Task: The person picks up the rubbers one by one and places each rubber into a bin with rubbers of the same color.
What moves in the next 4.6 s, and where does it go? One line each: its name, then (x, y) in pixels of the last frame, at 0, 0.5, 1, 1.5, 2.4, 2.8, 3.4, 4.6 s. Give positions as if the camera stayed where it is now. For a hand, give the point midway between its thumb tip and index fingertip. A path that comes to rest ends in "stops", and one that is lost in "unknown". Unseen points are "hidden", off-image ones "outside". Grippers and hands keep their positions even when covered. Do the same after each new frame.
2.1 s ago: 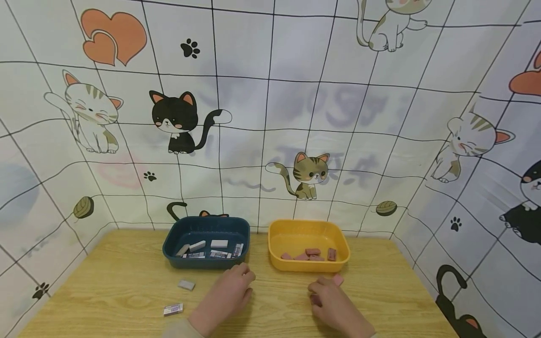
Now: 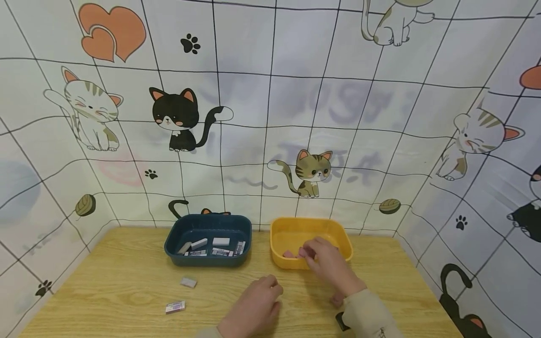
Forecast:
left hand: (284, 302) (290, 302) (295, 303) (292, 303) (263, 287) (242, 283) (212, 282) (196, 283)
right hand: (306, 256) (302, 249) (307, 246) (321, 255) (317, 280) (307, 283) (301, 283) (288, 289)

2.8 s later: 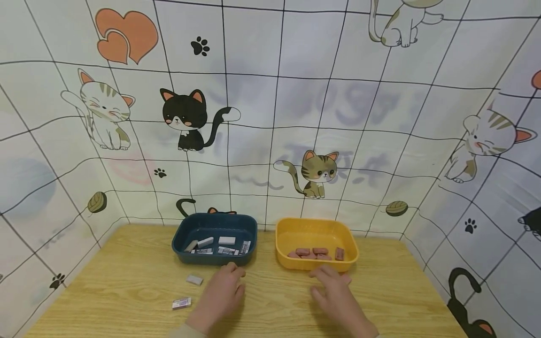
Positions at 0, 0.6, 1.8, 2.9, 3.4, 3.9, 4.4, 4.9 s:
grey-white rubber: (194, 280) hidden (200, 277) hidden hidden hidden (235, 246) (235, 246)
left hand: (247, 281) (217, 280) (202, 280) (227, 244) (241, 240) (240, 239) (235, 245) (240, 251)
right hand: (312, 283) (306, 284) (292, 288) (295, 283) (297, 283) (299, 284) (303, 283) (315, 284)

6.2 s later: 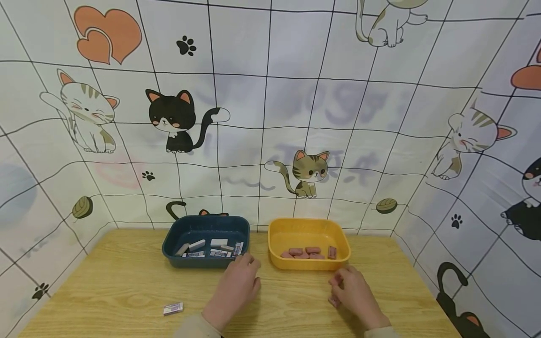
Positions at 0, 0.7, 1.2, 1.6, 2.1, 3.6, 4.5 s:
pink rubber: (338, 278) (338, 278) (338, 276) (332, 279) (315, 261) (282, 249) (282, 247)
left hand: (262, 274) (271, 284) (276, 288) (282, 290) (287, 289) (276, 290) (246, 289)
right hand: (337, 284) (338, 284) (338, 282) (330, 285) (316, 266) (288, 245) (286, 261)

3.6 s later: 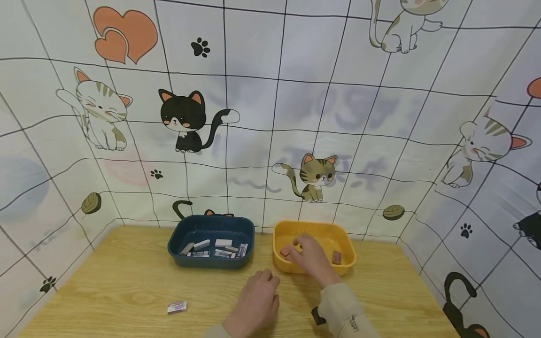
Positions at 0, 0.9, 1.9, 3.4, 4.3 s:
white rubber with purple label: (177, 307) (177, 307) hidden (184, 291) (209, 245)
left hand: (280, 294) (250, 291) (204, 294) (185, 291) (210, 245)
right hand: (293, 249) (291, 264) (274, 277) (260, 284) (259, 273)

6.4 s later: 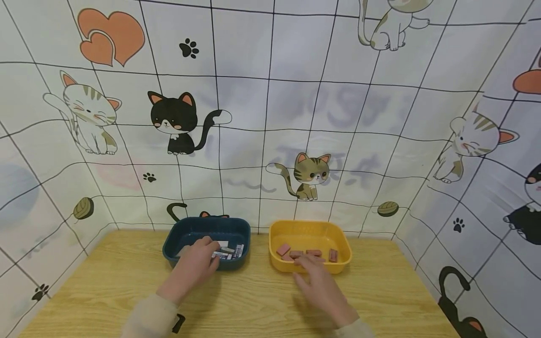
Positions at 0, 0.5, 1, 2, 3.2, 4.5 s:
pink rubber: hidden hidden hidden (337, 301) (338, 301) (322, 244)
left hand: (221, 255) (233, 266) (248, 277) (258, 285) (272, 296) (294, 291)
right hand: (297, 270) (313, 272) (325, 279) (338, 307) (337, 304) (323, 247)

